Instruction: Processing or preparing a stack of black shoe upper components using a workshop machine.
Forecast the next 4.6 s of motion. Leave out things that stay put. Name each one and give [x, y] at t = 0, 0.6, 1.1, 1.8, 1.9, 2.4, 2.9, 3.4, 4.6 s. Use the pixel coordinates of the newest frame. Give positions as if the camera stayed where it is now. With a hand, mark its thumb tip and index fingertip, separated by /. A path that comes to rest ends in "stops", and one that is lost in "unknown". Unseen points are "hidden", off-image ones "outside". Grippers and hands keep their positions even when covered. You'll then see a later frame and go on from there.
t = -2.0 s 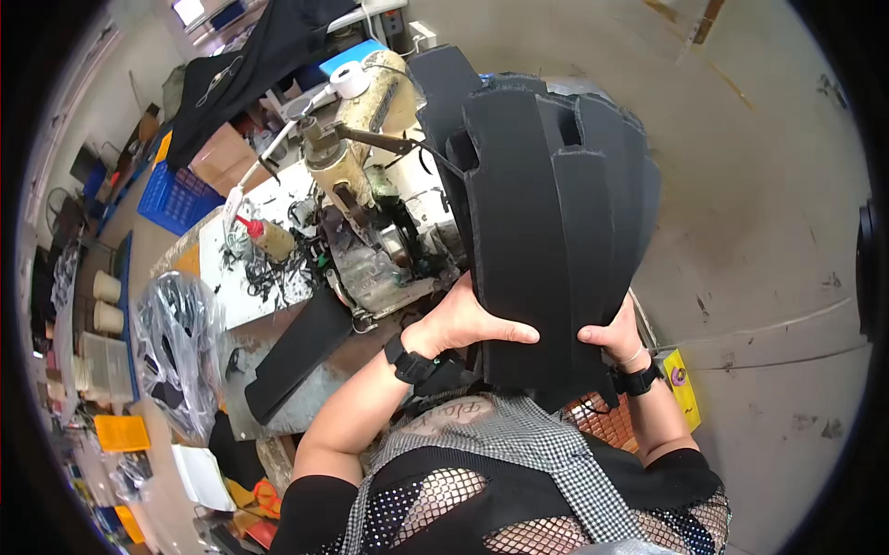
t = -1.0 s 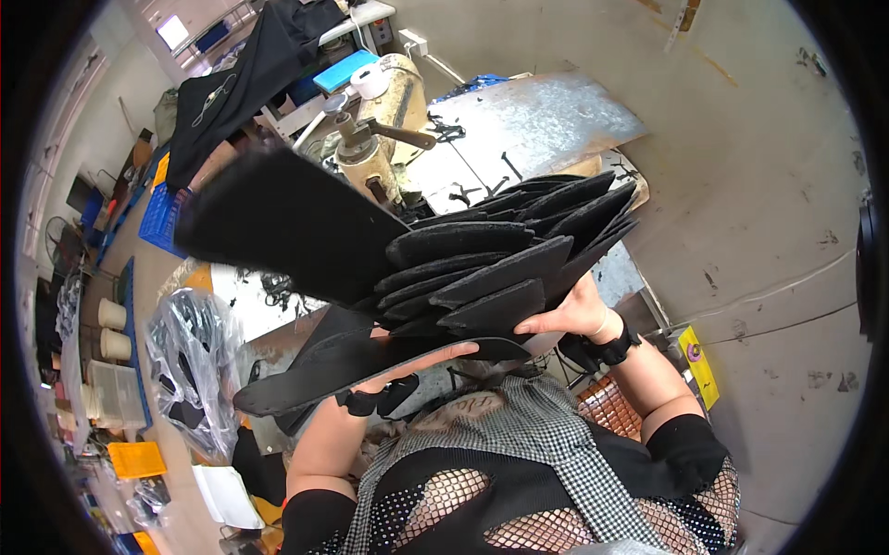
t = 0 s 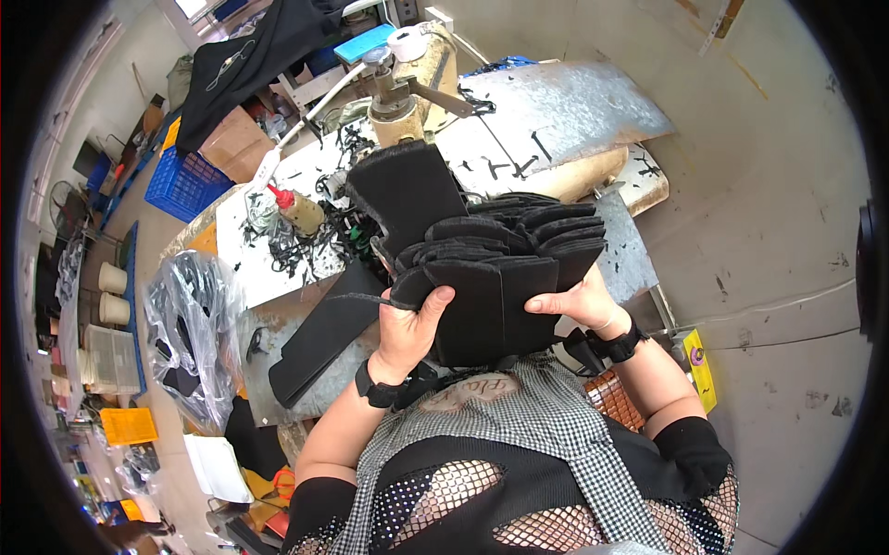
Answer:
thick stack of black shoe pieces: [479, 271] [458, 283] [489, 282] [466, 284] [472, 281] [473, 262] [437, 307] [430, 275] [462, 335]
left hand: [451, 289]/[451, 275] [365, 293]/[352, 276] [373, 272]/[359, 256] [468, 343]/[405, 240] [474, 353]/[414, 248] [498, 353]/[414, 235] [501, 342]/[377, 270] [469, 358]/[362, 274] [419, 385]/[429, 301]
right hand: [524, 306]/[526, 242] [567, 255]/[566, 219] [620, 324]/[626, 210] [492, 299]/[486, 247] [511, 307]/[500, 265] [479, 345]/[441, 295] [455, 417]/[387, 361] [456, 342]/[422, 255] [526, 314]/[532, 271]

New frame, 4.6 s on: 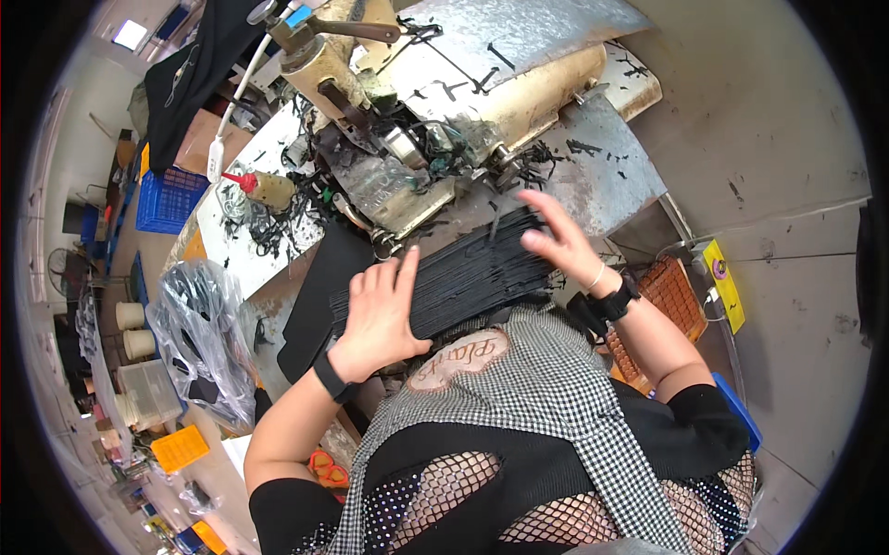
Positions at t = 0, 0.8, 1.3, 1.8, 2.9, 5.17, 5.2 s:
thick stack of black shoe pieces: [456, 280] [437, 297] [426, 295] [443, 288] [269, 488] [229, 259] [229, 259]
thin stack of black shoe pieces: [322, 294] [322, 294] [322, 294] [322, 294] [322, 294] [345, 314] [346, 311]
left hand: [422, 341]/[412, 250] [393, 365]/[332, 296] [397, 354]/[339, 285] [413, 333]/[396, 275] [302, 548]/[289, 512] [352, 331]/[329, 310] [353, 330]/[332, 310]
right hand: [522, 244]/[522, 196] [610, 185]/[615, 169] [494, 304]/[466, 225] [494, 303]/[422, 251] [284, 338]/[271, 331] [454, 309]/[406, 258] [445, 310]/[386, 256]

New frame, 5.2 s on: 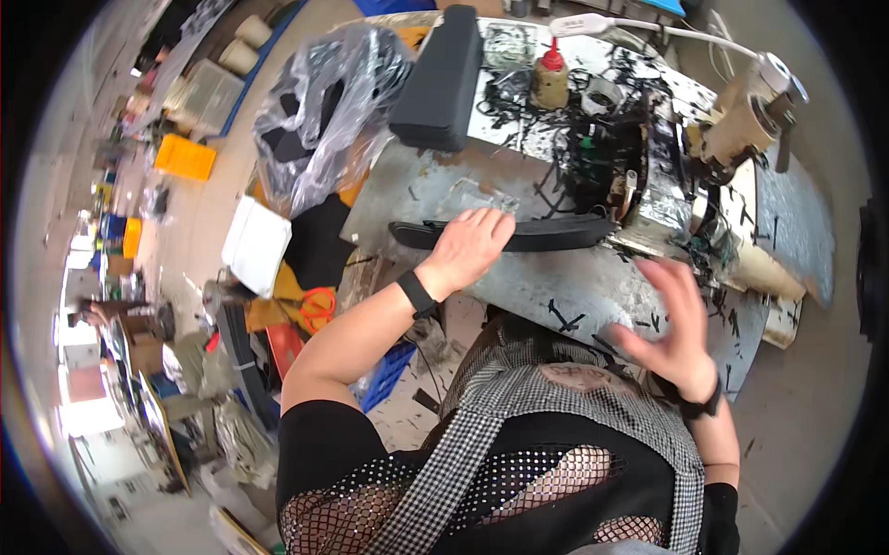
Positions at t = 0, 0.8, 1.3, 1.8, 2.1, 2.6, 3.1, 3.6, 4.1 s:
thin stack of black shoe pieces: [508, 233] [540, 266] [530, 257] [559, 263] [588, 305] [574, 252] [602, 234] stops
black shoe piece: hidden hidden hidden hidden hidden [611, 226] [652, 210] [829, 269] [794, 219]
black shoe piece: hidden hidden hidden hidden hidden hidden hidden [607, 229] [630, 213]
left hand: [495, 251]/[506, 223] [545, 281]/[546, 252] [584, 120]/[587, 117] [570, 285]/[605, 256] [585, 298]/[606, 271] [592, 217]/[591, 216] [621, 190]/[617, 187] [592, 211]/[601, 203] [622, 181]/[618, 187]
right hand: [622, 336]/[641, 265] [595, 301]/[599, 273] [609, 317]/[603, 293] [612, 312]/[611, 291] [645, 292]/[649, 280] [664, 293]/[665, 261] [728, 271]/[734, 245] [808, 300]/[811, 297] [694, 280]/[705, 243]

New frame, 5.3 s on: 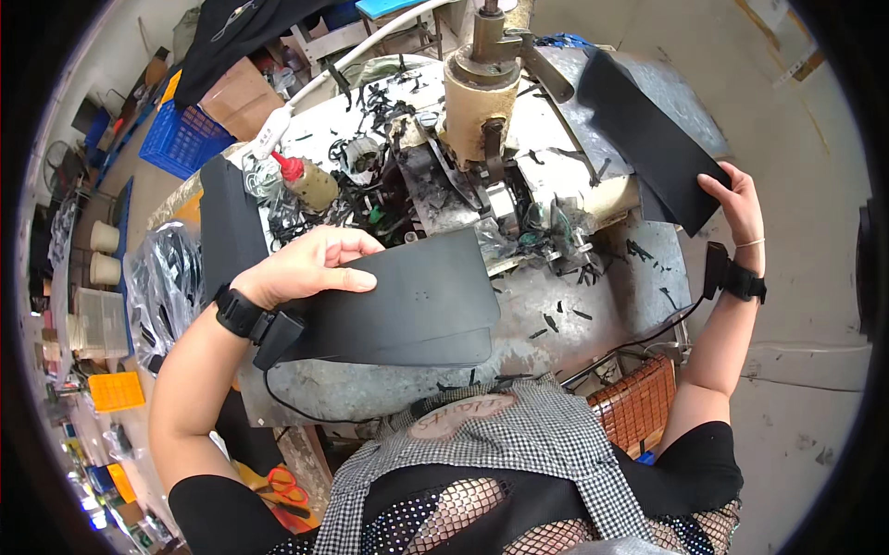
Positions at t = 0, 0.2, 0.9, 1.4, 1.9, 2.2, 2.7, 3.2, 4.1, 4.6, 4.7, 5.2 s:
thin stack of black shoe pieces: [396, 312] [412, 306] [404, 311] [407, 321] [419, 357] [406, 336] [406, 311] [425, 302] [415, 305] [429, 295] [417, 305] [425, 295]
black shoe piece: [650, 139] [619, 110] hidden hidden hidden hidden hidden hidden hidden hidden hidden hidden
black shoe piece: [400, 296] [419, 280] [627, 126] hidden hidden hidden hidden hidden hidden hidden hidden hidden
black shoe piece: hidden hidden [406, 290] [618, 164] [626, 130] [626, 130] hidden hidden hidden hidden hidden hidden
black shoe piece: hidden hidden hidden [407, 316] [424, 344] [414, 308] [558, 210] [629, 141] hidden hidden hidden hidden
black shoe piece: hidden hidden hidden hidden hidden hidden [406, 306] [452, 268] [615, 113] hidden hidden hidden
black shoe piece: hidden hidden hidden hidden hidden hidden hidden hidden [545, 211] [630, 136] [630, 136] hidden
black shoe piece: hidden hidden hidden hidden hidden hidden hidden hidden [411, 297] [463, 260] [511, 231] [620, 134]
black shoe piece: hidden hidden hidden hidden hidden hidden hidden hidden hidden hidden [417, 307] [440, 270]
left hand: [378, 290]/[392, 267] [401, 263]/[413, 255] [390, 270]/[397, 267] [383, 316]/[397, 278] [400, 342]/[409, 324] [391, 302]/[401, 290] [391, 290]/[405, 261] [412, 257]/[419, 248] [397, 287]/[413, 251] [419, 262]/[430, 240] [407, 280]/[421, 249] [418, 260]/[426, 250]
right hand: [693, 181]/[693, 169] [606, 236]/[623, 172] [656, 200]/[675, 151] [695, 183]/[695, 172] [627, 195]/[633, 179] [594, 245]/[589, 215] [671, 188]/[663, 164] [572, 277]/[559, 218] [660, 191]/[651, 172] [599, 239]/[589, 203] [638, 201]/[629, 184] [579, 270]/[567, 210]

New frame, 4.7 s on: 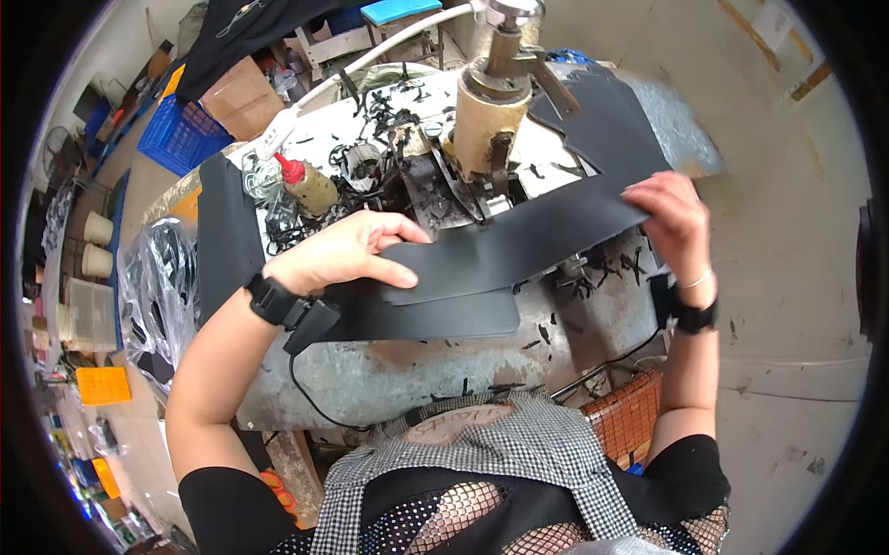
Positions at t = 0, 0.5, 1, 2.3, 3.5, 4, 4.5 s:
thin stack of black shoe pieces: [420, 308] [428, 298] [408, 296] [618, 165] [574, 321] [490, 317] [457, 269]
black shoe piece: [517, 239] [627, 149] hidden hidden hidden hidden hidden
black shoe piece: [420, 311] [443, 274] [638, 147] hidden hidden hidden hidden
left hand: [411, 282]/[425, 253] [423, 264]/[430, 254] [405, 271]/[410, 269] [634, 198]/[631, 209] [546, 366]/[519, 287] [476, 375]/[422, 312] [443, 406]/[402, 367]
right hand: [640, 215]/[633, 198] [580, 281]/[572, 221] [715, 183]/[726, 158] [653, 204]/[656, 194] [534, 377]/[546, 312] [447, 375]/[443, 328] [449, 319]/[431, 253]

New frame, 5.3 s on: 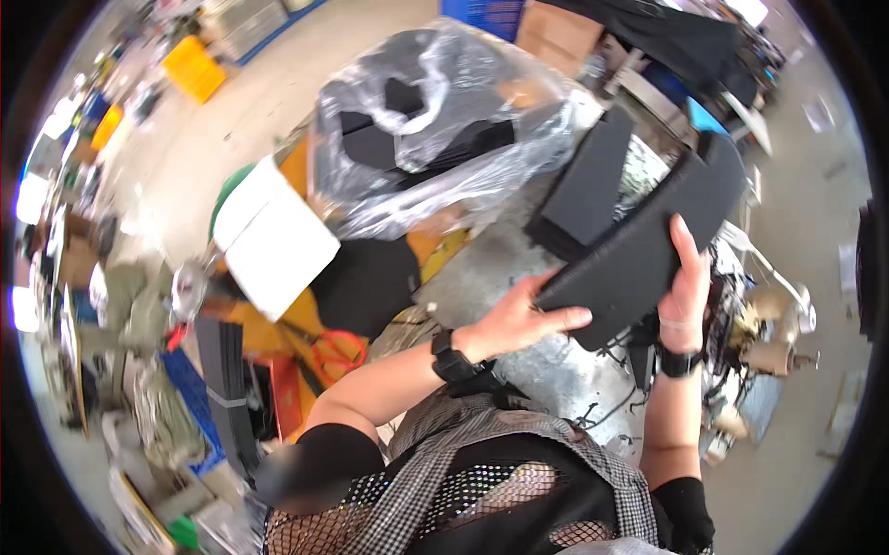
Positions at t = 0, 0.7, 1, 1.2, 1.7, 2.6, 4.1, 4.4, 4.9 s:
thin stack of black shoe pieces: [646, 250] [595, 171] stops
left hand: [588, 319]/[588, 283] [560, 231]/[543, 225] [592, 319]/[588, 307] [646, 340]/[644, 334] [663, 326]/[662, 323] [659, 340]/[672, 342] [664, 341]/[674, 344] [675, 338]/[684, 340] [668, 337]/[671, 338]
right hand: [677, 222]/[673, 204] [616, 272]/[630, 251] [694, 385]/[701, 376] [732, 410]/[730, 405] [725, 377]/[729, 378] [720, 385]/[727, 387] [722, 387]/[728, 387] [718, 389]/[728, 386] [727, 381]/[734, 382]

